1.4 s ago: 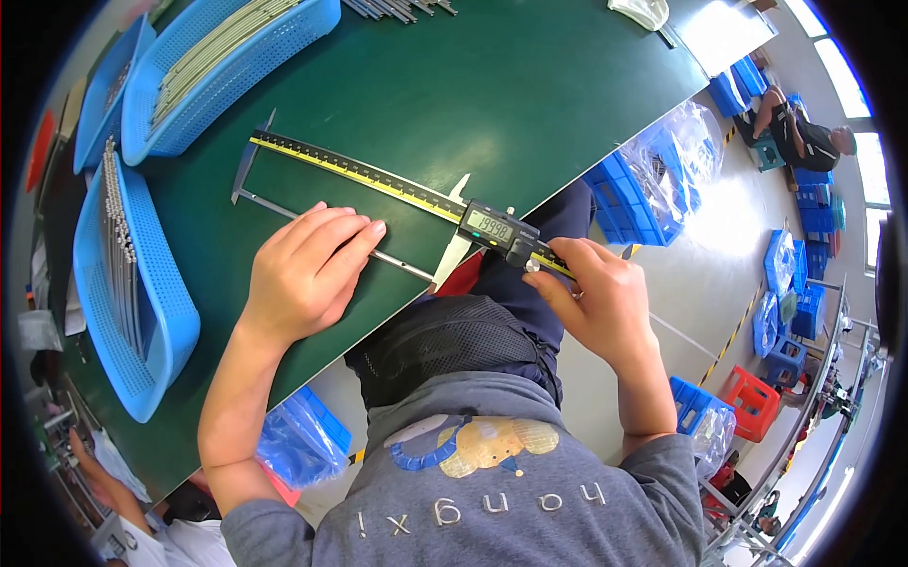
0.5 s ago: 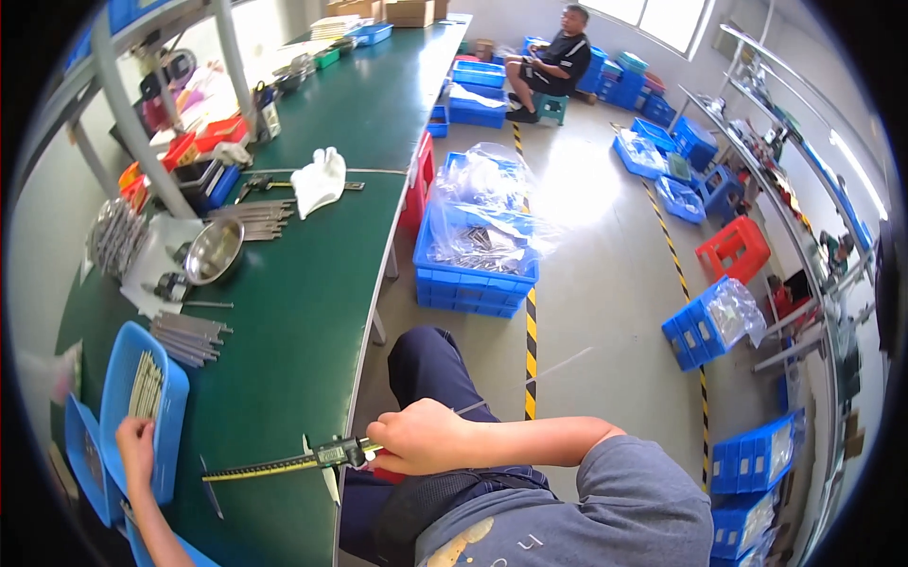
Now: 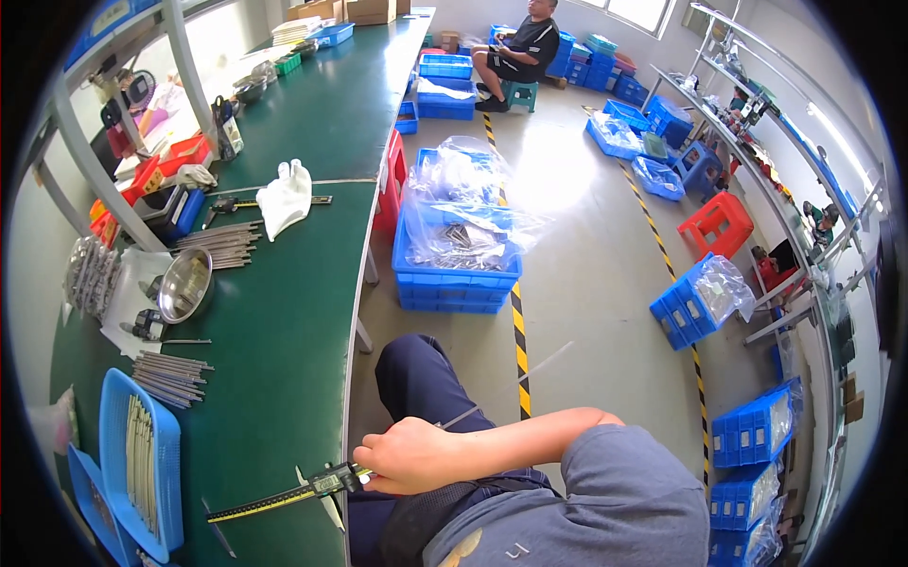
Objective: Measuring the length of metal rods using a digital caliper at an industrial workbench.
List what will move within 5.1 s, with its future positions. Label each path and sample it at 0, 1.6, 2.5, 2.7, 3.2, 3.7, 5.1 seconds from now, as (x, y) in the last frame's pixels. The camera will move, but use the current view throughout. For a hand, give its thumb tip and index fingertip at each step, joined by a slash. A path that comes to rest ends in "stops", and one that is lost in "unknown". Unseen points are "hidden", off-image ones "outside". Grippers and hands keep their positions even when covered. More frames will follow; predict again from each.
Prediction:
digital caliper: (294, 496) (300, 469) (297, 455) (300, 456) (306, 467) (307, 476) (305, 455)
thin metal rod: hidden (308, 539) (294, 525) (296, 524) (294, 531) (295, 535) (141, 504)
right hand: (372, 488)/(375, 460) (396, 452)/(389, 426) (403, 439)/(399, 414) (407, 441)/(403, 415) (410, 454)/(401, 433) (405, 466)/(404, 440) (415, 438)/(418, 416)

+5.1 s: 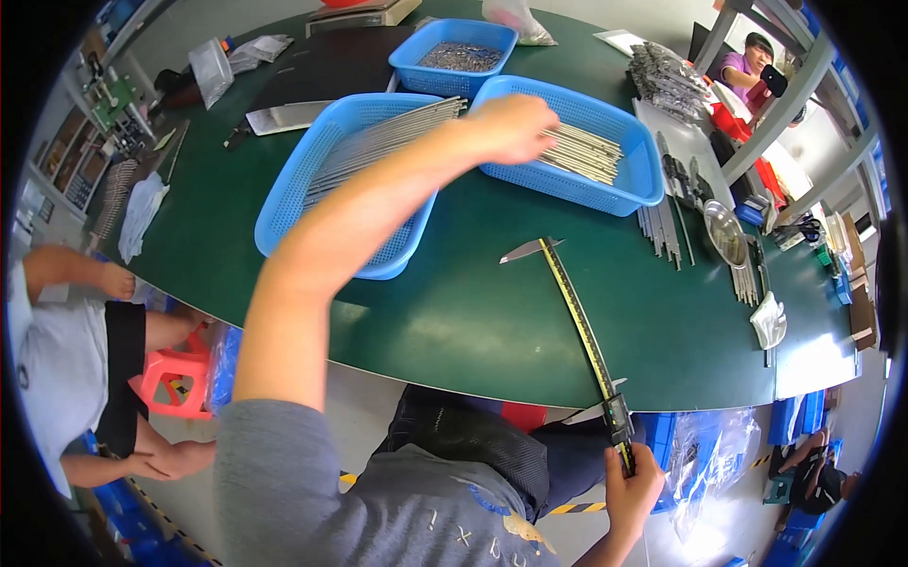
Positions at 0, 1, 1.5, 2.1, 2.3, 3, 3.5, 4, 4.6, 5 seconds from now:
digital caliper: (587, 340) (571, 346) (573, 335) (588, 345) (593, 342) (590, 350) (587, 356) (582, 357) (577, 356) (591, 329)
thin metal rod: hidden hidden hidden (544, 338) (548, 335) (538, 332) (536, 338) (532, 336) (522, 334) (560, 306)
left hand: (545, 143)/(541, 135) (341, 199)/(342, 190) (400, 174)/(402, 165) (543, 367)/(557, 366) (547, 368)/(558, 364) (531, 359)/(551, 357) (527, 355)/(549, 352) (526, 349)/(543, 349) (519, 343)/(544, 342) (566, 307)/(582, 307)
right hand: (608, 451)/(625, 454) (595, 433)/(612, 434) (586, 414)/(605, 420) (616, 450)/(636, 445) (620, 450)/(640, 446) (615, 455)/(636, 447) (606, 459)/(629, 455) (598, 450)/(622, 456) (589, 448)/(613, 450) (613, 412)/(636, 399)

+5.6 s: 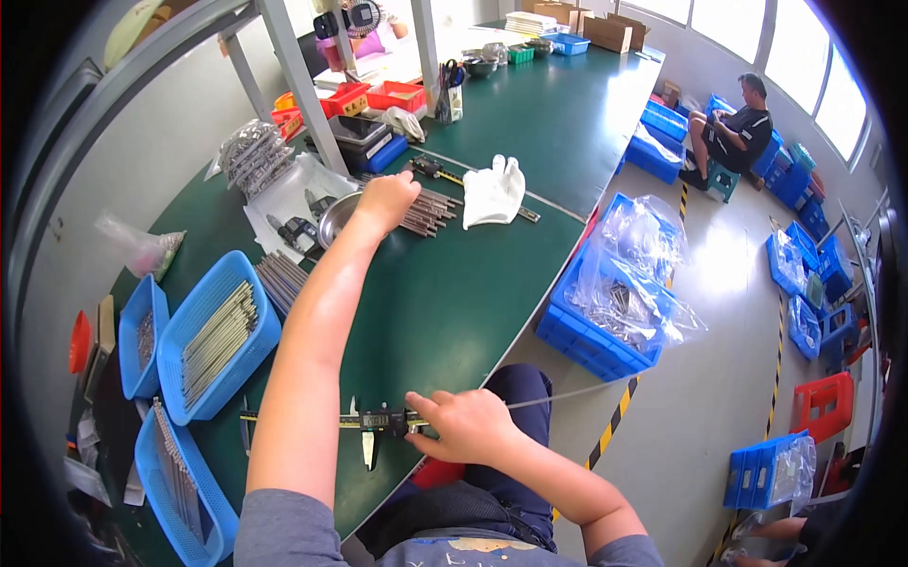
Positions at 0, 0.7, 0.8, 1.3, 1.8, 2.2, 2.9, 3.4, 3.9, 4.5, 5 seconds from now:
digital caliper: (348, 421) (350, 407) (357, 394) (370, 430) (390, 419) (398, 413) (393, 427) (385, 441) (379, 446) (390, 418) (387, 414)
thin metal rod: (344, 362) (393, 247) stops
left hand: (395, 201)/(403, 196) (154, 392)/(150, 379) (161, 462)/(154, 456) (202, 516)/(196, 513) (369, 503)/(366, 493) (373, 488)/(373, 479) (359, 486)/(364, 473) (347, 492)/(355, 475) (344, 490)/(349, 476) (239, 346)/(244, 346) (210, 501)/(200, 500)
right hand: (413, 438)/(413, 397) (447, 416)/(440, 377) (456, 408)/(446, 369) (467, 454)/(462, 412) (494, 463)/(489, 431) (502, 456)/(503, 427) (494, 475)/(492, 448) (476, 485)/(496, 466) (471, 486)/(490, 464) (492, 464)/(507, 448) (496, 455)/(504, 435)

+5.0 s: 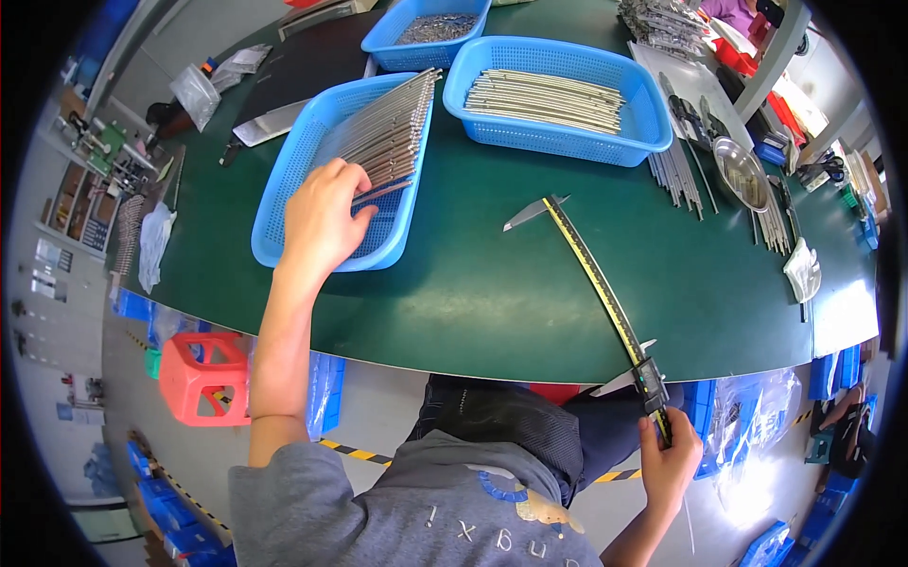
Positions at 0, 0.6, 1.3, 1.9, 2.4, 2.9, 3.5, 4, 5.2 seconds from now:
digital caliper: (611, 305) (613, 310) (610, 313) (607, 322) (605, 326) (595, 331) (596, 314) (608, 308) (606, 317)
thin metal rod: (355, 201) (559, 327) (551, 314) (548, 308) (548, 308) (540, 310) (581, 111) hidden hidden
left hand: (372, 200)/(365, 189) (559, 371)/(571, 362) (553, 355)/(564, 347) (545, 340)/(569, 336) (542, 334)/(567, 330) (535, 325)/(566, 323) (594, 126)/(608, 124) (466, 130)/(466, 115) (556, 369)/(581, 361)
right hand: (644, 422)/(663, 415) (644, 427)/(664, 419) (641, 431)/(663, 422) (635, 437)/(657, 423) (625, 433)/(649, 433) (615, 430)/(640, 433) (628, 418)/(649, 421) (639, 422)/(658, 423) (640, 427)/(662, 426)

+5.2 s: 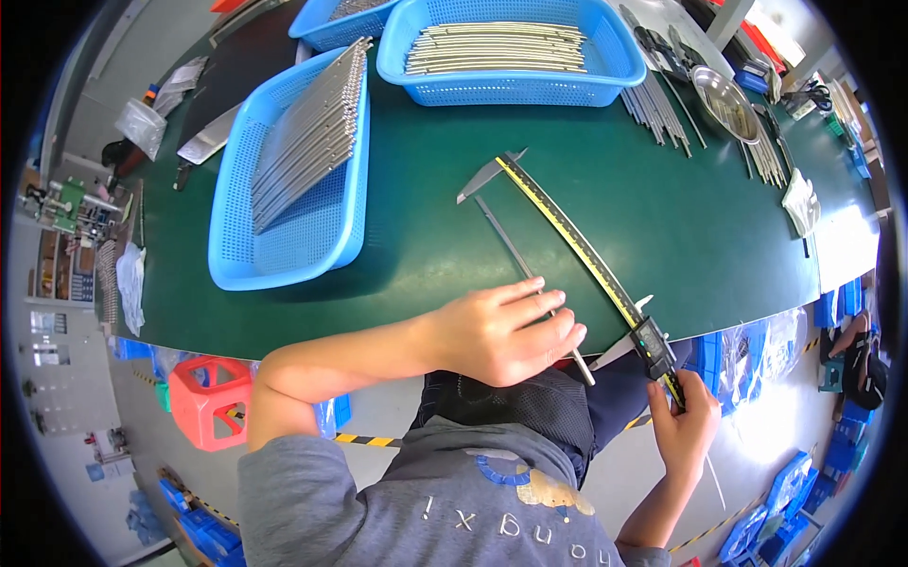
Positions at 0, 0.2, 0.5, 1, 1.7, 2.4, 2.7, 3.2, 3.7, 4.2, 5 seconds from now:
digital caliper: (597, 271) (598, 273) (591, 268) (593, 277) (584, 282) (575, 280) (575, 269) (589, 259) (589, 265) (588, 264) (588, 273)
thin metal rod: (536, 286) (533, 280) (527, 275) (523, 272) (520, 275) (536, 301) (534, 41) hidden hidden hidden hidden
thin metal rod: hidden hidden hidden hidden hidden hidden hidden hidden (444, 231) (529, 278) (521, 271)
left hand: (550, 341)/(576, 329) (550, 336)/(569, 323) (549, 322)/(569, 315) (536, 319)/(563, 310) (528, 312)/(555, 303) (539, 313)/(572, 308) (551, 60)/(568, 53) (358, 127)/(354, 118) (451, 245)/(465, 238) (552, 328)/(562, 317) (531, 316)/(558, 308)
right hand: (650, 385)/(673, 381) (651, 387)/(673, 382) (646, 391)/(669, 380) (642, 392)/(664, 382) (631, 388)/(653, 390) (623, 386)/(649, 381) (627, 383)/(650, 379) (647, 378)/(668, 364) (647, 378)/(666, 369) (646, 383)/(665, 374) (641, 390)/(660, 375)

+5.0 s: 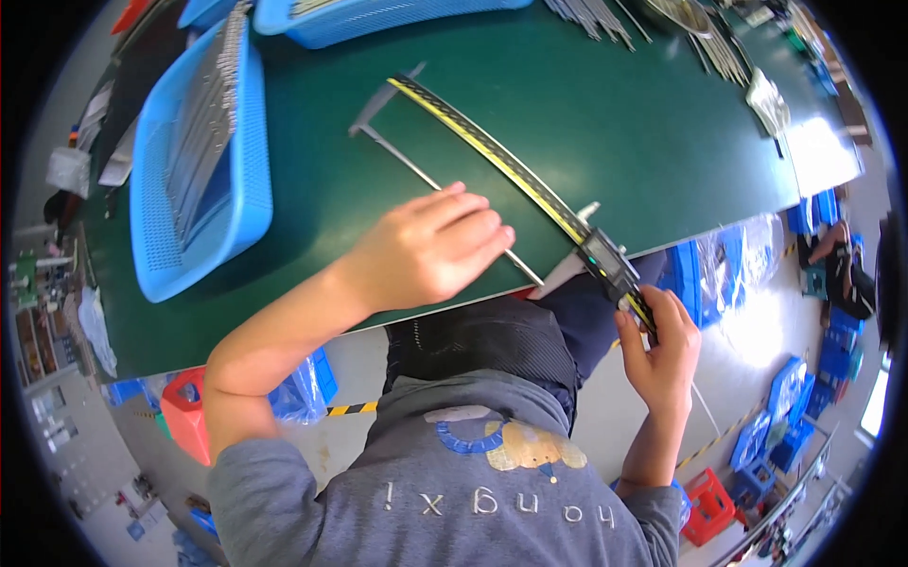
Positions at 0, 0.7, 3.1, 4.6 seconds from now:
digital caliper: (536, 191) (535, 200) (518, 175) (544, 185)
left hand: (475, 248)/(505, 235) (470, 247)/(497, 232) (169, 178)/(161, 173) (454, 219)/(478, 204)
right hand: (619, 313)/(638, 294) (610, 317)/(634, 299) (544, 259)/(574, 251) (626, 312)/(647, 298)

